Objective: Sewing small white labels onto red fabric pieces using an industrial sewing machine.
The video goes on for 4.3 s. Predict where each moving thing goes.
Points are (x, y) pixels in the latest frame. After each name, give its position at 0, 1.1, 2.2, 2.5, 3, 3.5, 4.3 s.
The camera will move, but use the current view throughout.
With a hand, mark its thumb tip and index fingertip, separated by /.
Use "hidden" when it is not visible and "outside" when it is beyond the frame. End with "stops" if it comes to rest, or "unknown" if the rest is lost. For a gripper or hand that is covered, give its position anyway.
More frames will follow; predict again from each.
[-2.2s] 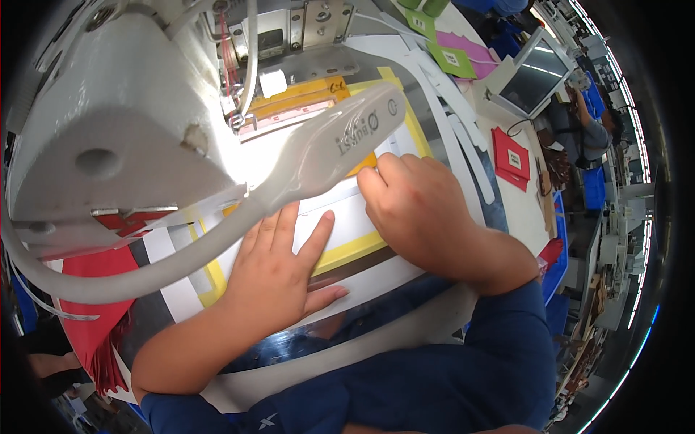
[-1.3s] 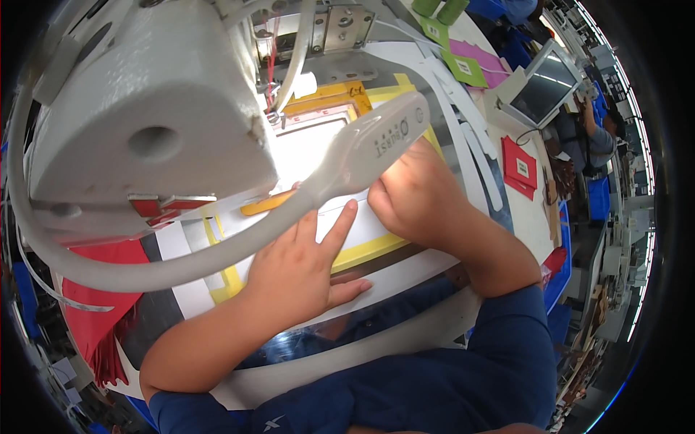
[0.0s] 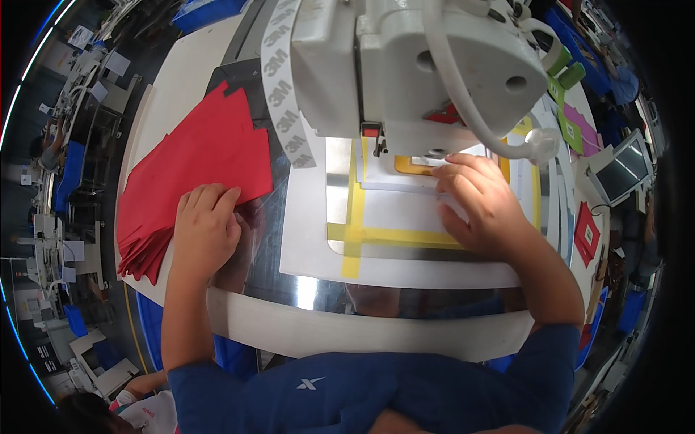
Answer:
large red fabric panel: (201, 161) (296, 168) (444, 166) (448, 164) (456, 158) (467, 170) (452, 163)
left hand: (224, 205)/(227, 190) (303, 266)/(296, 224) (303, 197)/(285, 150) (367, 248)/(367, 181) (375, 260)/(377, 192) (383, 265)/(378, 199) (369, 250)/(368, 181)
right hand: (448, 205)/(444, 189) (382, 245)/(371, 217) (513, 222)/(511, 201) (517, 219)/(516, 200) (521, 226)/(521, 213) (490, 245)/(503, 237) (492, 217)/(505, 183)

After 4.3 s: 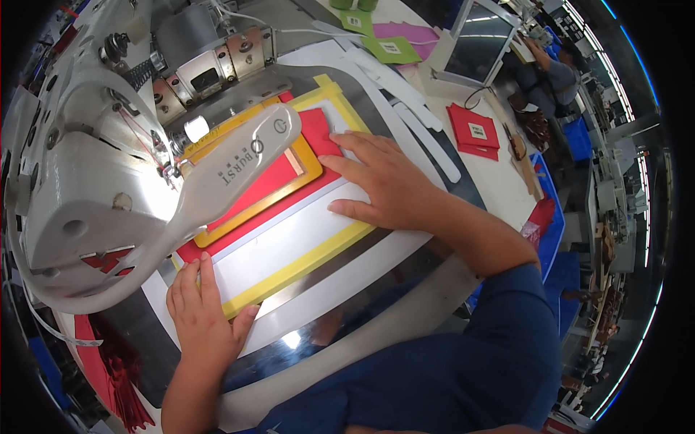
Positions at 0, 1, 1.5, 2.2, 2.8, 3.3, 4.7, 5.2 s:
large red fabric panel: (261, 187) (244, 207) (235, 207) (240, 218) stops
small red fabric piece with white label: (476, 130) (476, 130) (476, 130) (461, 128) (477, 126) (271, 200) hidden hidden
left hand: (251, 309)/(202, 258) (254, 303)/(204, 258) (251, 302)/(194, 271) (259, 293)/(215, 249) (263, 290)/(220, 247) (234, 281)/(208, 249) (193, 223)/(184, 191) (185, 226)/(178, 209)
right hand: (335, 207)/(330, 161) (358, 210)/(341, 193) (354, 211)/(344, 195) (455, 115)/(457, 110) (474, 129)/(479, 128) (280, 179)/(280, 175) (229, 206)/(217, 204) (244, 212)/(225, 204)

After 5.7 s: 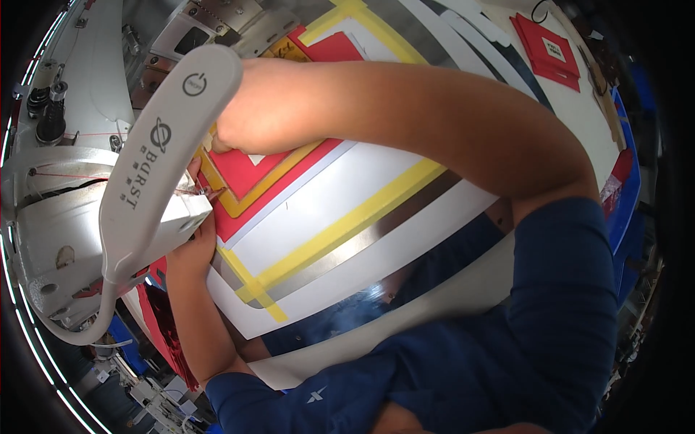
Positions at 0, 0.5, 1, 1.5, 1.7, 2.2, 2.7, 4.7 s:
small red fabric piece with white label: (241, 163) hidden hidden hidden hidden hidden hidden (316, 174)
left hand: (208, 192)/(200, 171) (360, 249)/(317, 182) (369, 235)/(321, 169) (371, 230)/(327, 164) (367, 231)/(324, 164) (360, 234)/(320, 165) (371, 261)/(338, 188) (353, 269)/(307, 209)
right hand: (241, 142)/(229, 147) (241, 138)/(221, 133) (266, 128)/(246, 114) (266, 130)/(245, 124) (268, 137)/(250, 124) (253, 138)/(232, 127) (259, 143)/(246, 132) (325, 118)/(323, 104)

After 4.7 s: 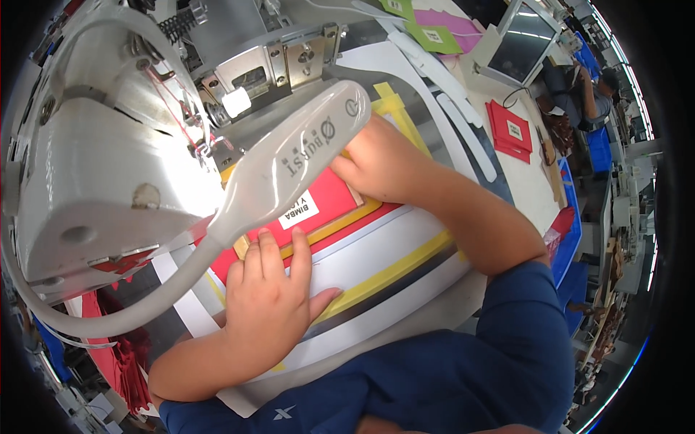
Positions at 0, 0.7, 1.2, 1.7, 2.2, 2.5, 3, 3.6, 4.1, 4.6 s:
small red fabric piece with white label: (309, 204) (308, 201) (318, 189) (320, 187) (310, 200) (273, 197) (295, 204) (292, 208) (271, 218) (240, 237)
left hand: (328, 294)/(296, 234) (322, 283)/(292, 228) (331, 212)/(316, 161) (330, 211)/(316, 159) (325, 257)/(315, 195) (311, 272)/(277, 212) (314, 267)/(278, 211) (310, 277)/(275, 216) (297, 291)/(270, 225) (266, 308)/(239, 239)
right hand: (327, 157)/(329, 145) (328, 153)/(334, 147) (328, 142)/(331, 136) (325, 136)/(329, 137) (350, 209)/(334, 173) (354, 200)/(338, 167) (351, 193)/(356, 186) (349, 199)/(340, 179) (336, 206)/(330, 198) (306, 223)/(300, 215)

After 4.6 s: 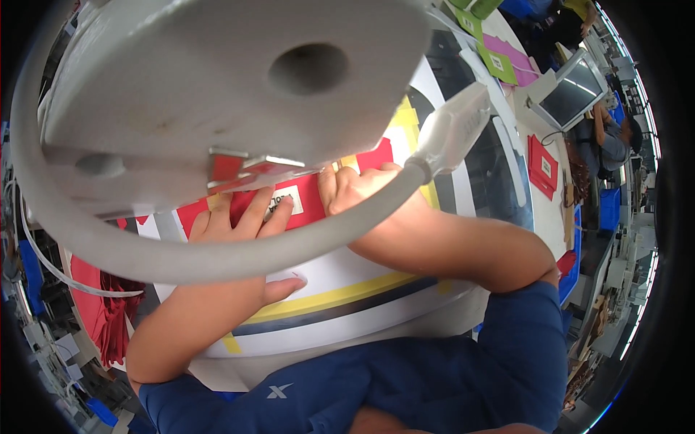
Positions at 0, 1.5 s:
left hand: (288, 282)/(283, 204) (284, 217)/(291, 167)
right hand: (353, 204)/(350, 195) (364, 226)/(363, 218)

